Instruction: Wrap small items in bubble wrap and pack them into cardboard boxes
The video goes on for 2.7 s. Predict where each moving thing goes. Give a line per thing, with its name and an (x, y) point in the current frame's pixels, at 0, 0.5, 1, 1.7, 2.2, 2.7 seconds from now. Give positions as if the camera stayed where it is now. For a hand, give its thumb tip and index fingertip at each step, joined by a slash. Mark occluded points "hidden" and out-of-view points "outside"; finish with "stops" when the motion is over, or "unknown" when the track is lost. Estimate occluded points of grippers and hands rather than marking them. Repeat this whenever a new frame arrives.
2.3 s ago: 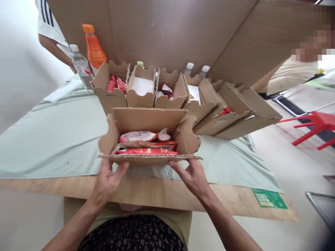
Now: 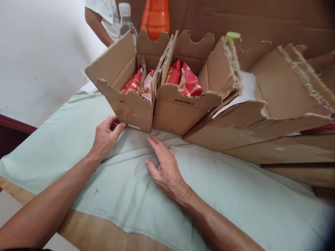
left hand: (124, 123)/(123, 121) (135, 145)/(136, 130) (142, 153)/(143, 128) (138, 148)/(137, 133) unknown
right hand: (148, 160)/(145, 138) (149, 158)/(145, 141) (149, 160)/(143, 143) (146, 160)/(140, 148) unknown

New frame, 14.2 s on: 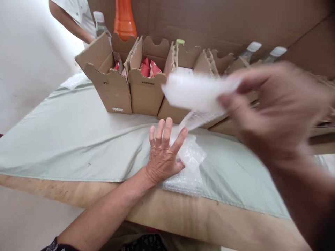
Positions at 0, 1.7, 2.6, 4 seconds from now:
stack of bubble wrap sheets: (181, 171) (181, 171) (180, 168) (56, 130)
bubble wrap sheet: (195, 122) (195, 122) (207, 122) (55, 96)
bubble wrap sheet: (198, 92) (187, 151) (178, 148) (63, 114)
bubble wrap sheet: hidden (143, 53) (192, 156) (86, 109)
left hand: (182, 156)/(183, 133) (179, 153)/(181, 137) (166, 158)/(171, 147) (56, 135)/(61, 126)
right hand: (210, 111)/(208, 109) outside/(188, 49) (195, 178)/(199, 179) (97, 139)/(87, 123)

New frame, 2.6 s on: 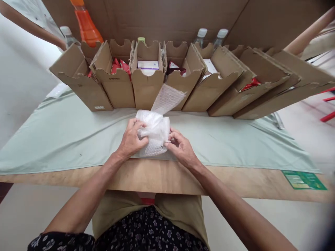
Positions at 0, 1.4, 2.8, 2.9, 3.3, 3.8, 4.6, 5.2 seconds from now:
stack of bubble wrap sheets: (152, 139) (48, 128) (89, 114) stops
bubble wrap sheet: (167, 101) (44, 104) (37, 89) (43, 90) (46, 61) (45, 77) (44, 105) (42, 104)
bubble wrap sheet: (149, 125) (53, 117) hidden hidden (45, 105) hidden hidden hidden
bubble wrap sheet: (160, 129) (74, 111) (75, 113) stops
left hand: (143, 137)/(146, 127) (50, 135)/(53, 127) (73, 97)/(75, 94) (73, 96)/(76, 96) (38, 63)/(37, 66) unknown
right hand: (164, 145)/(168, 145) (86, 133)/(75, 122) (94, 122)/(88, 123) (94, 122)/(88, 123) (93, 121)/(87, 123) (91, 125)/(84, 123) (83, 130)/(77, 120) (90, 117)/(86, 117)

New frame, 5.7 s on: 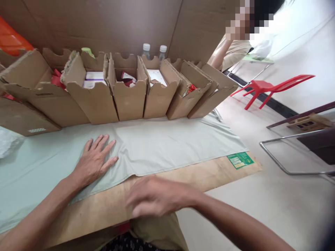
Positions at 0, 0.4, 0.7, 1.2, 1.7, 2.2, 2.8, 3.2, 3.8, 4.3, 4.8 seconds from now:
cardboard box with white carton: (214, 92) (210, 92) (217, 102) (194, 126) (166, 115) (178, 111) (156, 115) stops
left hand: (113, 155)/(115, 140) (114, 161)/(114, 145) (115, 162)/(114, 145) (117, 161)/(115, 144) (115, 158)/(112, 140) (147, 144)/(143, 124) (145, 202)/(139, 167) outside outside outside unknown
right hand: (133, 212)/(127, 209) (225, 93)/(230, 104) (232, 103)/(229, 108) (177, 116)/(185, 118) (209, 94)/(210, 82) (188, 128)/(188, 123) (130, 161)/(122, 150) (116, 171)/(109, 160) (116, 168)/(111, 159) stops

